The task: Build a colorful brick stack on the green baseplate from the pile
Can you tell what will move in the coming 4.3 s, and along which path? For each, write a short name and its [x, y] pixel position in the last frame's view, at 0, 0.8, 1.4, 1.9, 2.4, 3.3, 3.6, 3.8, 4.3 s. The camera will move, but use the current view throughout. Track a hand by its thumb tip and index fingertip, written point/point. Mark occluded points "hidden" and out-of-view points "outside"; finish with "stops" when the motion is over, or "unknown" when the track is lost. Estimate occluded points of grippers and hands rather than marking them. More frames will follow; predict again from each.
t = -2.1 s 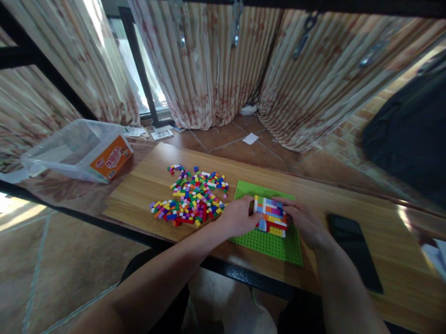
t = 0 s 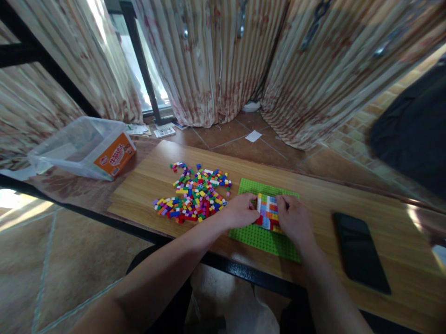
multicolored brick stack: [269, 212] [269, 212] [269, 213] [267, 212] [262, 216] [260, 216] [261, 214] [261, 214] [265, 213]
left hand: [255, 215]/[259, 207] [256, 216]/[259, 208] [257, 215]/[259, 207] [257, 215]/[259, 204] [229, 193]/[236, 191] [184, 173]/[189, 168] [193, 173]/[201, 165] [194, 173]/[200, 172] [192, 173]/[194, 176]

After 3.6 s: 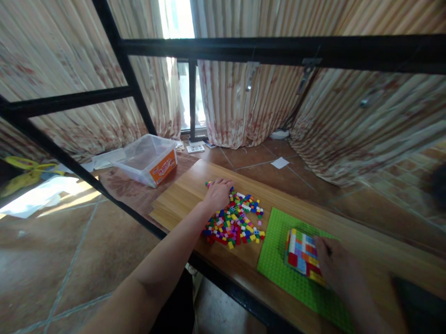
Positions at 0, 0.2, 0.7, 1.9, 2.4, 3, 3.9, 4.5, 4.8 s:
multicolored brick stack: [304, 254] [304, 255] [308, 255] [320, 256] stops
small purple brick: hidden hidden hidden hidden [318, 247] [311, 254] [306, 255] [306, 255] [300, 252]
left hand: [227, 193]/[235, 186] [228, 193]/[232, 192] [228, 193]/[228, 196] [240, 205]/[242, 208] [318, 250]/[318, 251] [307, 248]/[310, 254] [301, 259]/[308, 266] [302, 256]/[305, 264] [298, 251]/[303, 257]
right hand: [316, 239]/[312, 245] [317, 239]/[312, 245] [315, 238]/[311, 245] [347, 239]/[335, 241] [322, 253]/[311, 243] [323, 266]/[313, 263] [319, 265]/[305, 261] [315, 285]/[307, 281] [300, 313]/[287, 300]

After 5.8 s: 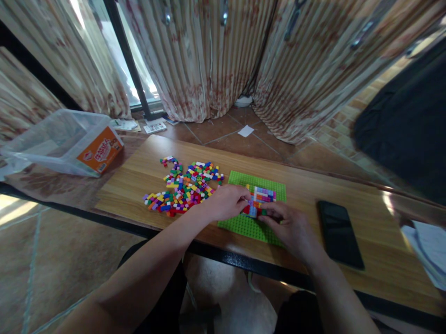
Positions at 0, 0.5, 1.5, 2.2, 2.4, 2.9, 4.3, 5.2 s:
left hand: [246, 204]/[250, 206] [246, 203]/[250, 206] [245, 203]/[249, 206] [247, 205]/[248, 207] [247, 206]/[248, 207] [247, 206]/[249, 206] [246, 205]/[250, 205] [223, 186]/[227, 185]

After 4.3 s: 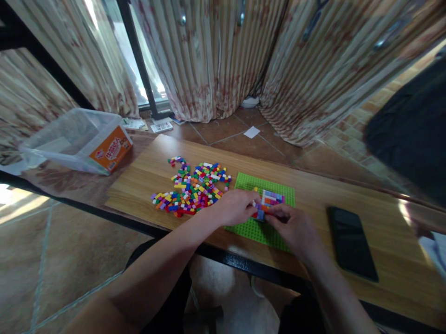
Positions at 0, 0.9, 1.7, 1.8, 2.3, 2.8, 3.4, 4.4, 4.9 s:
left hand: [255, 208]/[259, 208] [230, 187]/[234, 187] [244, 196]/[246, 199] [255, 205]/[258, 208] [266, 211]/[267, 215] [265, 211]/[263, 215] [265, 209]/[264, 214] [267, 209]/[265, 213] [264, 206]/[266, 209]
right hand: [267, 216]/[265, 215] [266, 215]/[265, 215] [292, 198]/[290, 199] [294, 197]/[291, 198] [290, 198]/[284, 199] [284, 200]/[278, 200] [276, 203]/[270, 204] [271, 212]/[266, 212] [274, 211]/[268, 211]

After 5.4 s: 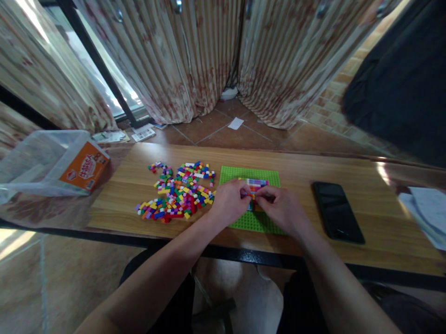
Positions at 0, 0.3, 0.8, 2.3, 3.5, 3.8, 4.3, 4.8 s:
multicolored brick stack: [255, 194] [256, 193] [250, 195] [238, 195] [250, 194] stops
left hand: [247, 197]/[250, 197] [248, 198]/[251, 199] [238, 213]/[237, 194] [222, 188]/[229, 184] [189, 177]/[196, 173] [191, 185]/[201, 179] [194, 170]/[201, 162] [195, 173]/[203, 162]
right hand: [259, 198]/[253, 198] [261, 192]/[257, 193] [256, 187]/[255, 180] [253, 186]/[256, 196] [265, 185]/[268, 196] stops

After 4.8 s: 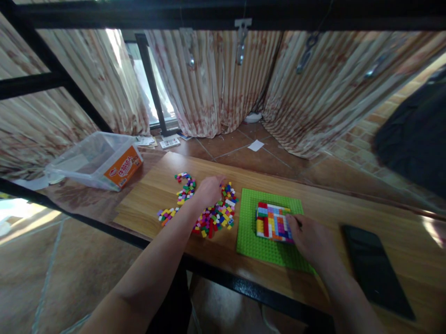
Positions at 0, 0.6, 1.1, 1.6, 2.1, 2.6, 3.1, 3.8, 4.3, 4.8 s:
small blue brick: hidden hidden hidden hidden [268, 209] [246, 198] [240, 200] [261, 215] [261, 218] [264, 221]
left hand: [218, 189]/[226, 179] [216, 195]/[228, 191] [246, 205]/[254, 195] [266, 220]/[273, 209] [270, 214]/[269, 213] [247, 200]/[250, 199] [236, 202]/[243, 201] [257, 216]/[262, 217] [260, 222]/[261, 223] [260, 223]/[266, 225]
right hand: [288, 217]/[289, 228] [288, 216]/[289, 228] [291, 211]/[288, 210] [268, 222]/[259, 214] [272, 214]/[263, 212] [257, 221]/[251, 221] [234, 228]/[231, 228] [288, 211]/[282, 210] [286, 211]/[281, 210] [284, 211]/[278, 211]

